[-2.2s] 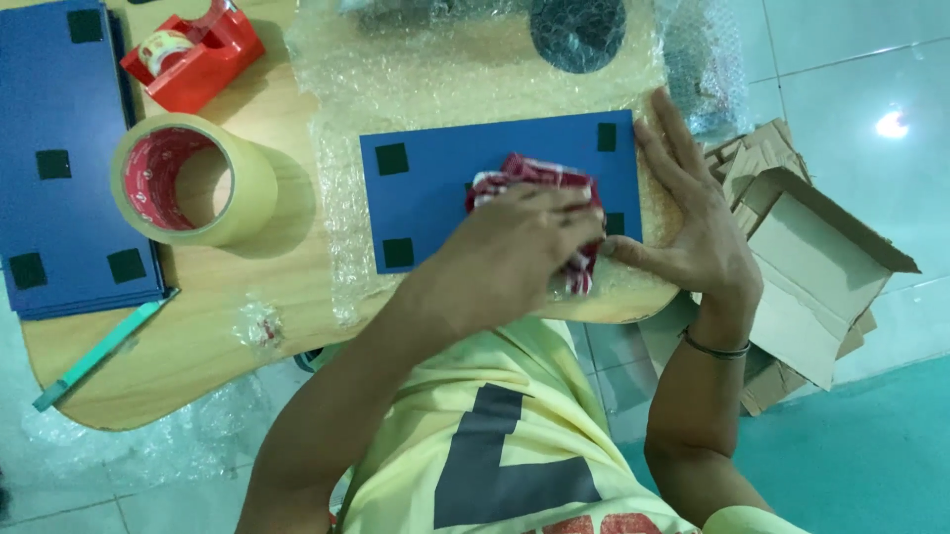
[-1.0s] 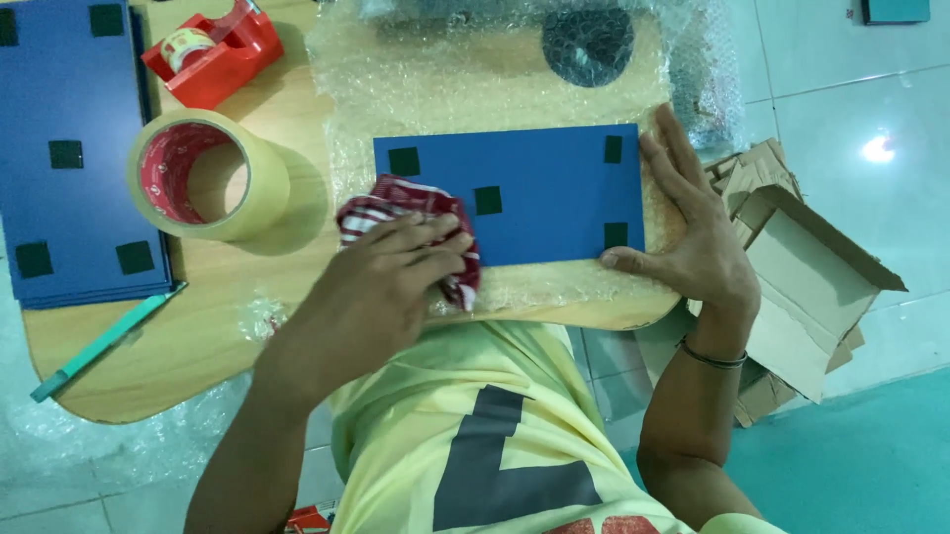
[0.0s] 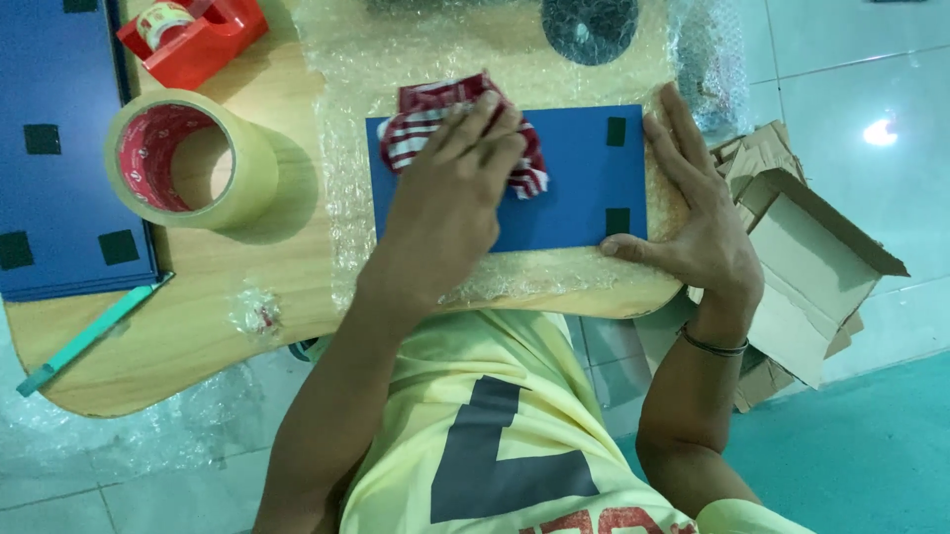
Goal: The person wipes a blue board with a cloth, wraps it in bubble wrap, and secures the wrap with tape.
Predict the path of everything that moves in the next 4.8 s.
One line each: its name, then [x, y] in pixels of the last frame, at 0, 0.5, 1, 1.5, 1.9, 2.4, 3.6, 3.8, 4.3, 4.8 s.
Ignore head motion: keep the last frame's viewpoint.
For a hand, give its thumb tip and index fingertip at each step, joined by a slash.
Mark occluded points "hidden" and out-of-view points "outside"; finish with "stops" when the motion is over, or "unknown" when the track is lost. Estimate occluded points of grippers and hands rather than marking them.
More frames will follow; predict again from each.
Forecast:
red and white checkered cloth: [460, 133] [548, 154] [539, 140] [566, 136] [578, 152] [553, 203] [390, 187] [395, 238] [400, 202] [422, 193]
left hand: [495, 181]/[518, 137] [574, 205]/[599, 172] [568, 192]/[592, 155] [612, 189]/[625, 152] [610, 209]/[632, 168] [582, 265]/[610, 235] [400, 239]/[436, 209] [375, 294]/[425, 275] [365, 202]/[394, 167] [431, 251]/[467, 214]
right hand: [597, 256]/[638, 122] [652, 203]/[682, 130] [664, 188]/[683, 183] [663, 190]/[685, 186] [672, 190]/[686, 184] [672, 183]/[689, 180] [678, 190]/[694, 184] [683, 191]/[699, 183] [684, 188]/[691, 187] [691, 183]/[703, 178]

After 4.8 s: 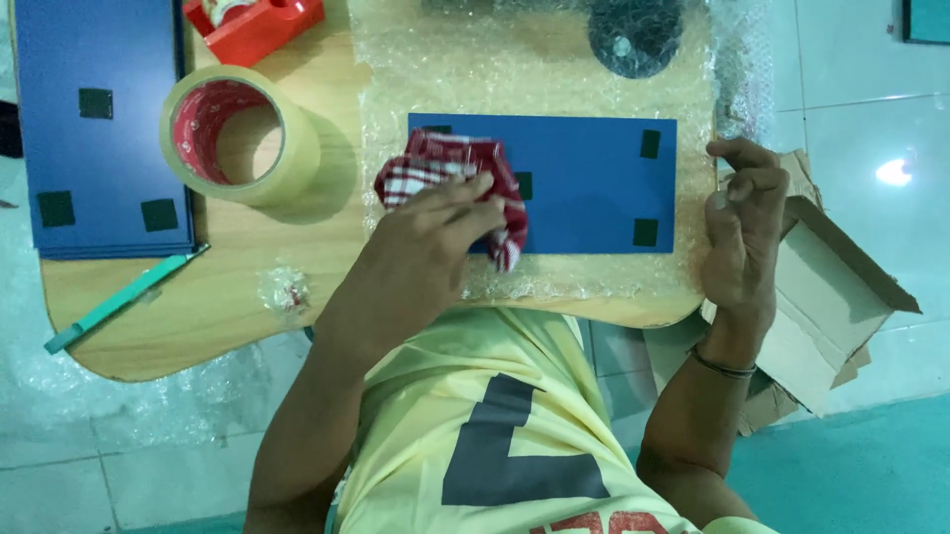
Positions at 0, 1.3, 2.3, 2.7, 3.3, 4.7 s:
red and white checkered cloth: [457, 187] [414, 219] [212, 140] [217, 146] [183, 159] [183, 159]
left hand: [460, 244]/[499, 211] [385, 241]/[399, 183] [204, 177]/[215, 135] [232, 165]/[226, 147] [424, 225]/[438, 212] [464, 298]/[442, 254]
right hand: [718, 201]/[731, 197] [698, 201]/[730, 208] [701, 203]/[725, 207] [697, 194]/[723, 207] [711, 193]/[753, 200] [666, 266]/[668, 256]

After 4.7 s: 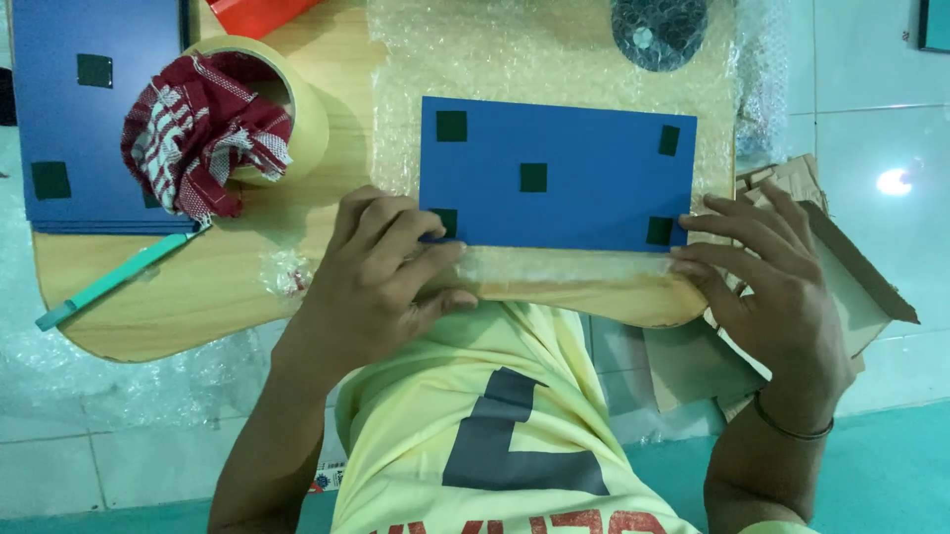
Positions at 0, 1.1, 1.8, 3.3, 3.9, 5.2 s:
clear bubble wrap sheet: [555, 89] [563, 81] [558, 85] [545, 80] [587, 92] [535, 77]
red tape dispenser: [263, 12] [263, 12] [263, 12] [263, 12] outside [487, 195]
left hand: [479, 297]/[458, 251] [477, 222]/[481, 184] [444, 282]/[423, 262] [342, 196]/[335, 188] [310, 31]/outside [498, 221]/[514, 170]
right hand: [679, 272]/[683, 262] [684, 209]/[703, 232] [606, 237]/[630, 224] [506, 319]/[487, 256] [498, 279]/[494, 246] [526, 218]/[537, 205]

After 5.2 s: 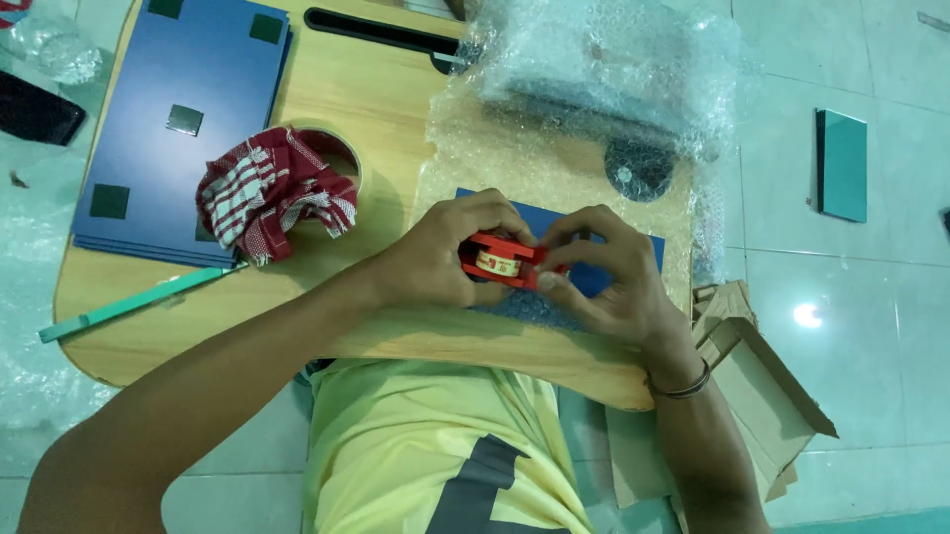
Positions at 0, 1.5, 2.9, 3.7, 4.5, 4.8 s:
red tape dispenser: [505, 261] [510, 223] [513, 232] [478, 130] [433, 106] [393, 100]
left hand: [511, 284]/[531, 244] [507, 248]/[524, 197] [509, 263]/[527, 207] [487, 154]/[471, 91] [434, 132]/[404, 71] [530, 190]/[536, 114]
right hand: [540, 282]/[543, 275] [589, 225]/[585, 240] [583, 238]/[578, 242] [602, 228]/[585, 203] [575, 240]/[571, 206] [573, 247]/[571, 212]

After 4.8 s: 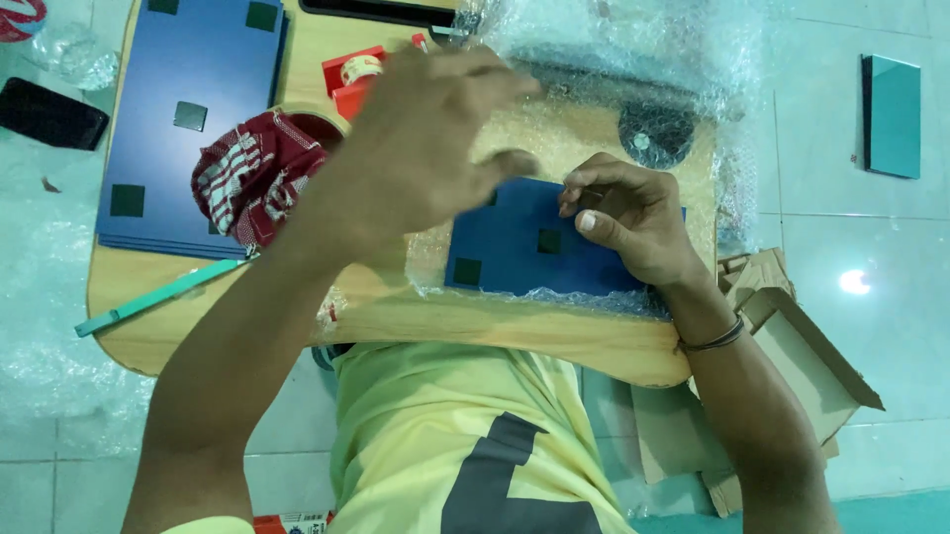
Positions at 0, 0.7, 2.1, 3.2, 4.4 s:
strip of clear tape: [572, 193] [569, 154] [525, 280] [519, 268] [515, 252]
left hand: [527, 165]/[531, 83] [561, 162]/[558, 154] [498, 307]/[490, 282] [486, 269]/[483, 263] [484, 240]/[493, 234]
right hand: [577, 223]/[573, 186] [591, 228]/[576, 144] [546, 308]/[540, 297] [538, 292]/[541, 279] [536, 266]/[547, 256]

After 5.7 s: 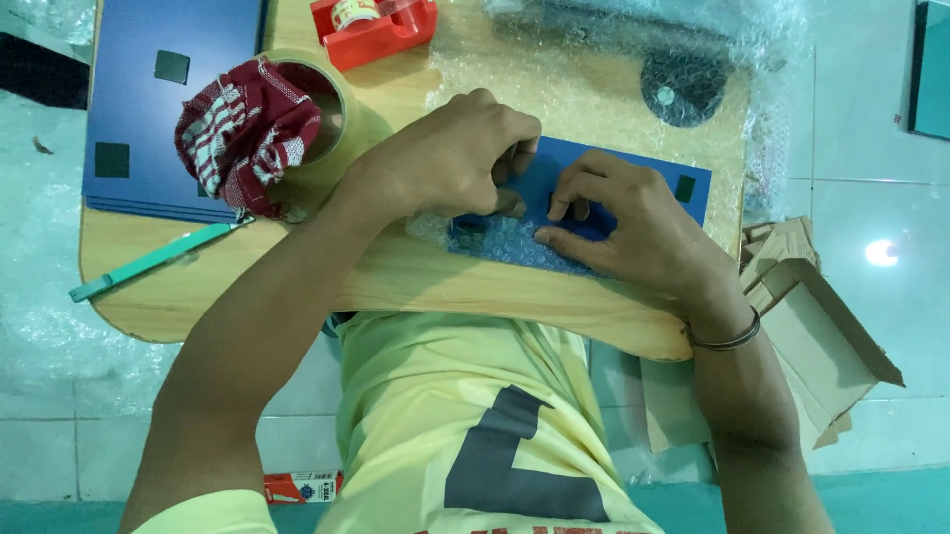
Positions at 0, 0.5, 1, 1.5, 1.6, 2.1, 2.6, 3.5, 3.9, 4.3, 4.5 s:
clear bubble wrap sheet: [591, 123] [590, 122] [586, 104] stops
red tape dispenser: [374, 27] [374, 27] [374, 27] [389, 36] [392, 32] [445, 49] [515, 108] [505, 112] [508, 119] [513, 121] [516, 122]
left hand: [503, 217]/[509, 176] [514, 175]/[511, 159] [374, 73]/[310, 27] [366, 87]/[337, 26] [360, 72]/[347, 15] [420, 51]/[417, 6] [472, 123]/[503, 41] [449, 138]/[499, 57] [472, 151]/[503, 66] stops
right hand: [544, 239]/[559, 218] [544, 240]/[561, 220] [678, 130]/[700, 111] [461, 48]/[454, 0] [440, 23]/outside [488, 73]/[491, 40] [598, 148]/[591, 152] [587, 149]/[584, 159] [586, 155]/[591, 160] [588, 163]/[596, 160] [588, 165]/[596, 160]

